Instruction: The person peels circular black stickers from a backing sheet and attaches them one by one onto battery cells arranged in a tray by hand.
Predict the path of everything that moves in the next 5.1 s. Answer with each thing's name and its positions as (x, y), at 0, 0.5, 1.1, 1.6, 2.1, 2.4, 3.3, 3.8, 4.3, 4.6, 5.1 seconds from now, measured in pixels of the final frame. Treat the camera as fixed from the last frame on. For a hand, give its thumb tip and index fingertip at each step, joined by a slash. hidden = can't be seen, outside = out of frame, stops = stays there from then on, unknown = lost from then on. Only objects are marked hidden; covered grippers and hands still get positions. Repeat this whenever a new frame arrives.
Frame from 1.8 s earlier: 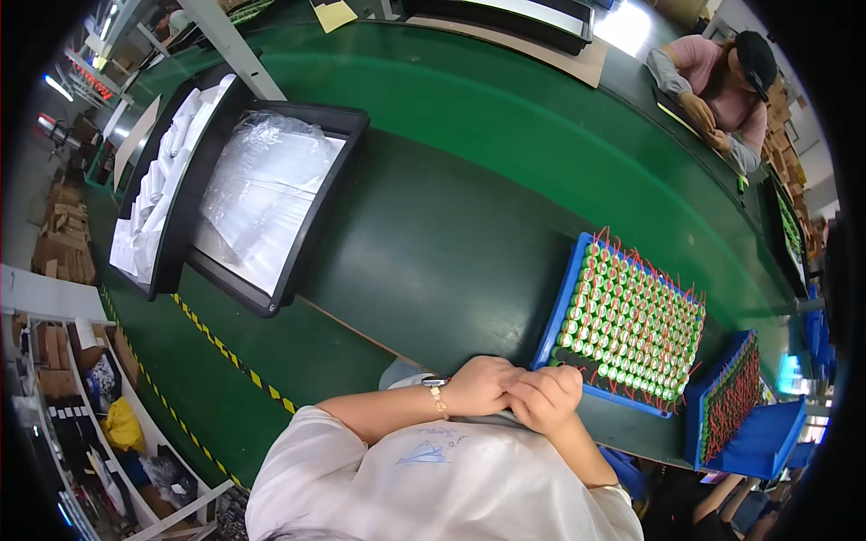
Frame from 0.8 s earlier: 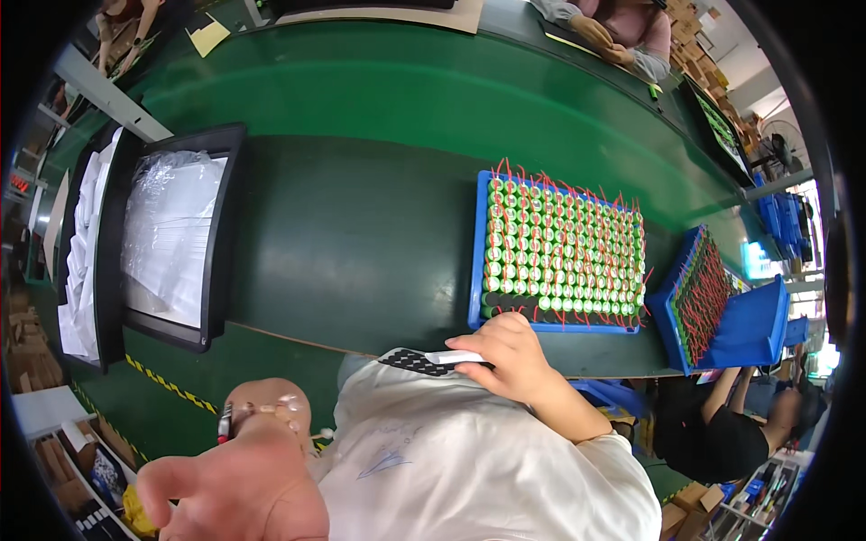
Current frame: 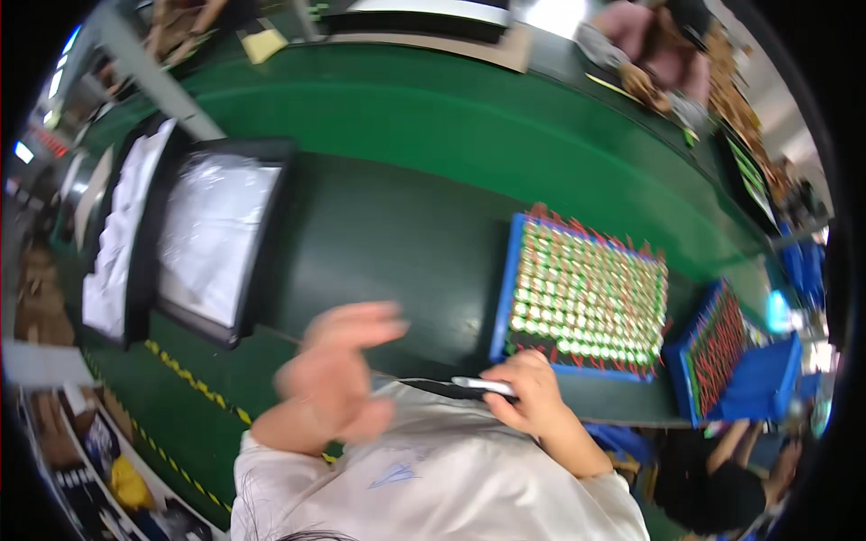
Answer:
white backing sheet of black round stickers: (457, 385) (483, 386) (493, 406) (439, 362) (433, 312) (451, 331) (460, 332) (457, 331) (467, 328) stops
left hand: (402, 416)/(381, 354) (484, 378)/(478, 367) (495, 377)/(486, 377) (428, 256)/(436, 297) (455, 236)/(461, 267) (458, 249)/(467, 282) (460, 252)/(469, 285) (462, 253)/(469, 285) (472, 253)/(481, 280) (470, 252)/(483, 284) (468, 247)/(485, 277)
right hand: (486, 395)/(487, 375) (493, 379)/(499, 359) (501, 379)/(502, 369) (658, 371)/(675, 353) (634, 381)/(655, 361) (626, 389)/(646, 369) (627, 390)/(644, 369) (626, 396)/(645, 375) (627, 401)/(647, 379) (631, 399)/(650, 378) (629, 394)/(652, 373)

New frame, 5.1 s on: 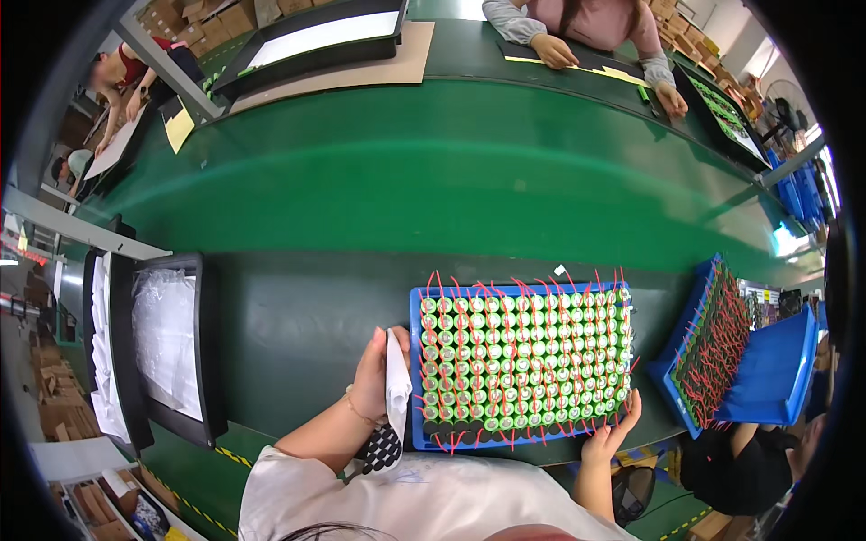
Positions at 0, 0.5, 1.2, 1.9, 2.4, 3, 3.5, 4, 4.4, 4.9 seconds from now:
white backing sheet of black round stickers: (391, 408) (394, 410) (398, 410) (413, 404) (409, 403) (418, 406) (417, 408) (464, 461) (467, 480) (413, 472)
left hand: (376, 326)/(404, 350) (373, 319)/(402, 343) (385, 323)/(404, 340) (384, 323)/(398, 330) (381, 326)/(392, 321) (397, 335)/(408, 319) (396, 339)/(402, 315) (455, 438)/(467, 419) (461, 458)/(478, 419) (382, 425)/(397, 406)
right hand: (604, 427)/(636, 390) (599, 422)/(630, 385) (601, 420)/(630, 384) (605, 399)/(629, 369) (609, 400)/(633, 372) (611, 399)/(633, 370) (616, 399)/(643, 371) (530, 456)/(538, 436) (474, 458)/(478, 454) (527, 412)/(528, 414)

